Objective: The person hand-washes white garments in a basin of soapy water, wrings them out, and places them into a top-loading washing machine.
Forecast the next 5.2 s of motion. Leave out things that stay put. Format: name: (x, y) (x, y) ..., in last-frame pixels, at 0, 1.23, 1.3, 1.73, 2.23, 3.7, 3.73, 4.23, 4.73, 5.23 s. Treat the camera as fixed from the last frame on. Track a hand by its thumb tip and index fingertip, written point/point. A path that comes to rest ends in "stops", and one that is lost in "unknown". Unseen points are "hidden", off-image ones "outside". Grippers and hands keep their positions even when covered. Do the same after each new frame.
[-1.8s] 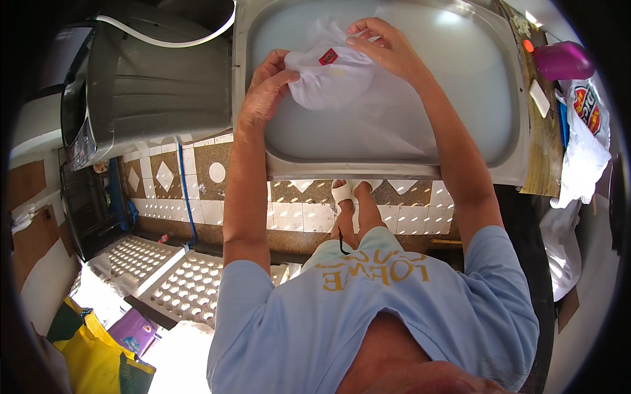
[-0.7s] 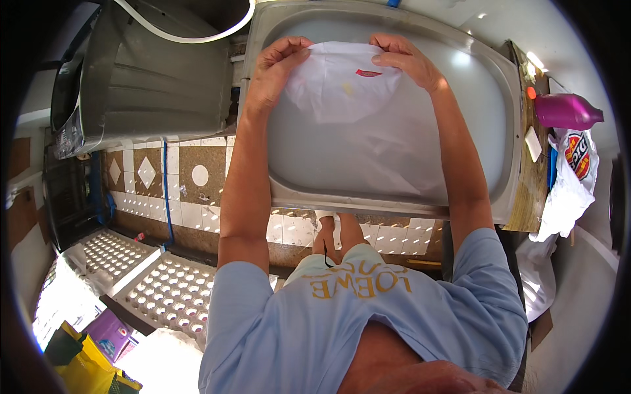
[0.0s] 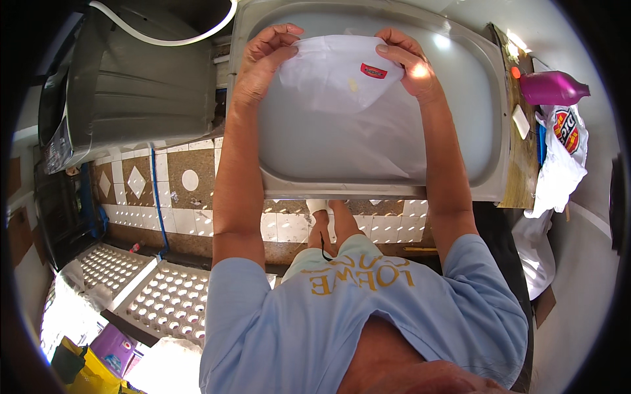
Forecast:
white garment with small red label: (340, 77) (340, 65) (340, 64) (340, 61) (338, 68) (385, 111) (391, 91) (420, 83) (438, 83) (439, 84)
left hand: (296, 51)/(301, 33) (311, 42)/(314, 48) (312, 43)/(315, 49) (321, 76)/(312, 59) (318, 71)/(313, 66) (423, 67)/(418, 68) (418, 63)/(414, 64) (414, 35)/(406, 50) (440, 77)/(437, 62) (439, 75)/(442, 70)
right hand: (381, 47)/(376, 48) (378, 36)/(367, 37) (380, 32)/(368, 33) (380, 29)/(362, 26) (382, 38)/(365, 41) (405, 61)/(401, 64) (404, 60)/(400, 63) (459, 64)/(439, 60) (451, 69)/(444, 57) (452, 67)/(445, 55)

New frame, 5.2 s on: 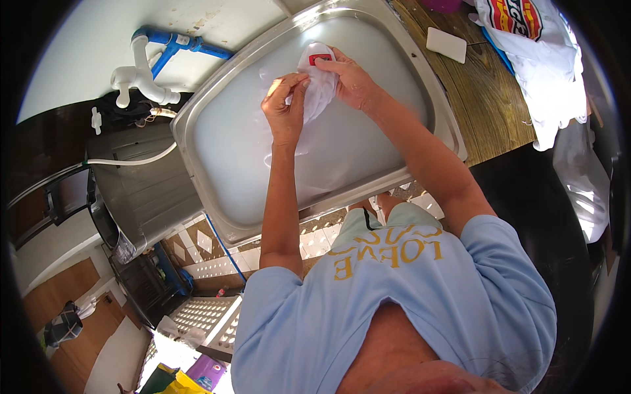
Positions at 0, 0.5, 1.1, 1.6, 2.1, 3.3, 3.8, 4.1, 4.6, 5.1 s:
white garment with small red label: (317, 86) (323, 84) (310, 81) (306, 89) (310, 87) (312, 109) (300, 91) (295, 94) (264, 106) (252, 108)
left hand: (307, 81)/(304, 76) outside (280, 50)/(298, 53) (286, 77)/(282, 71) (303, 100)/(292, 86) (301, 59)/(300, 72) (260, 88)/(267, 87) (254, 92)/(263, 92) (201, 106)/(212, 105) (189, 115)/(198, 111)
right hand: (319, 59)/(313, 50) (329, 53)/(327, 44) (330, 44)/(315, 36) (327, 50)/(328, 46) (332, 53)/(326, 54) (315, 58)/(302, 69) (321, 46)/(314, 48) (316, 47)/(304, 45) (291, 62)/(281, 54) (270, 48)/(264, 48)

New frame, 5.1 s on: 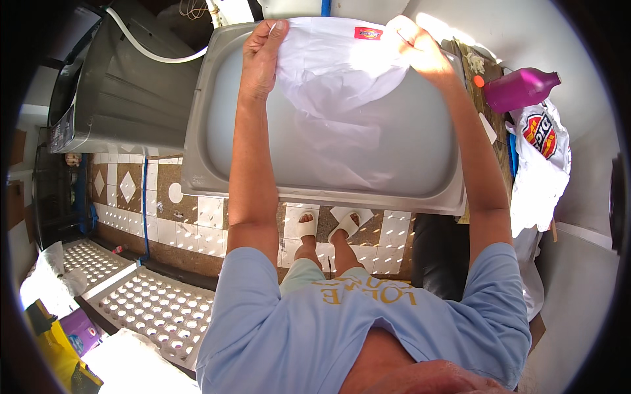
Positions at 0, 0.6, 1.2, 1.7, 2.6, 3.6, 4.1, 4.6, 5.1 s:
white garment with small red label: (337, 67) (332, 66) (374, 98) (385, 115) (385, 113) (367, 121) (383, 107) (373, 113) (379, 101)
white soap bar: (488, 128) (488, 128) (488, 128) (488, 128) (477, 127) (383, 71) (399, 78) (414, 85) (484, 121)
left hand: (282, 22)/(291, 28) (276, 23)/(286, 26) (355, 62)/(373, 65) (383, 92)/(394, 95) (392, 95)/(397, 88) (396, 99)/(392, 79) (396, 104)/(393, 79) (390, 90)/(393, 84) (384, 64)/(389, 66)
right hand: (393, 40)/(386, 37) (395, 31)/(382, 37) (421, 64)/(409, 48) (477, 104)/(488, 93) (472, 123)/(483, 115) (374, 78)/(370, 72) (338, 99)/(336, 90) (397, 83)/(401, 73) (463, 94)/(463, 83)

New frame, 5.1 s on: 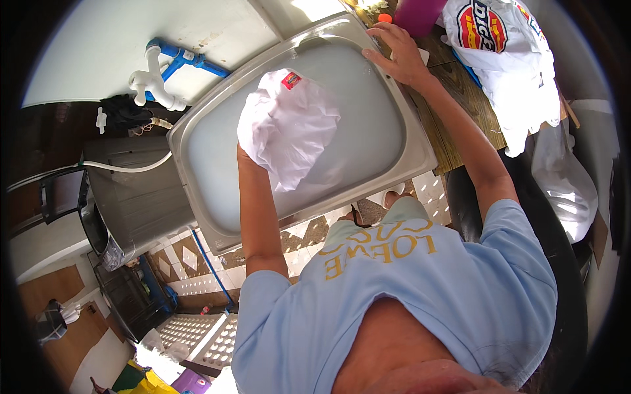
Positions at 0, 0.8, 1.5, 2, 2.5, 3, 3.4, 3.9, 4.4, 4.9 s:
white garment with small red label: (289, 126) (286, 126) (294, 134) (296, 108) (303, 140) (295, 122) (290, 135) (296, 112) (313, 119) (296, 127)
left hand: (267, 100)/(280, 89) (265, 102)/(269, 92) (320, 76)/(314, 89) (271, 84)/(267, 97) (363, 96)/(349, 102) (288, 78)/(288, 88) (334, 88)/(323, 98) (268, 74)/(270, 86) (294, 102)/(289, 98) (345, 75)/(343, 84)
right hand: (368, 49)/(364, 37) (315, 71)/(295, 81) (313, 81)/(302, 86) (324, 55)/(308, 62) (322, 77)/(319, 87) (312, 77)/(299, 87) (319, 80)/(307, 91) (323, 61)/(307, 72) (332, 88)/(343, 74) (333, 69)/(317, 69)

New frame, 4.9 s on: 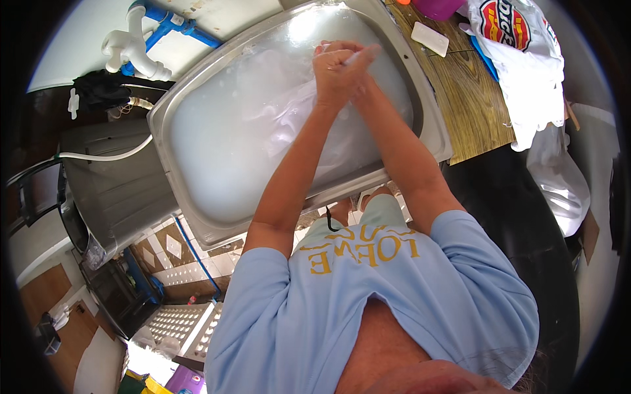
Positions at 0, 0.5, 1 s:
white garment with small red label: (296, 106) (295, 100) (299, 77)
left hand: (359, 51)/(355, 61) (339, 46)/(333, 61) (248, 77)/(250, 89)
right hand: (338, 46)/(320, 44) (325, 44)/(317, 51) (332, 28)/(324, 26)

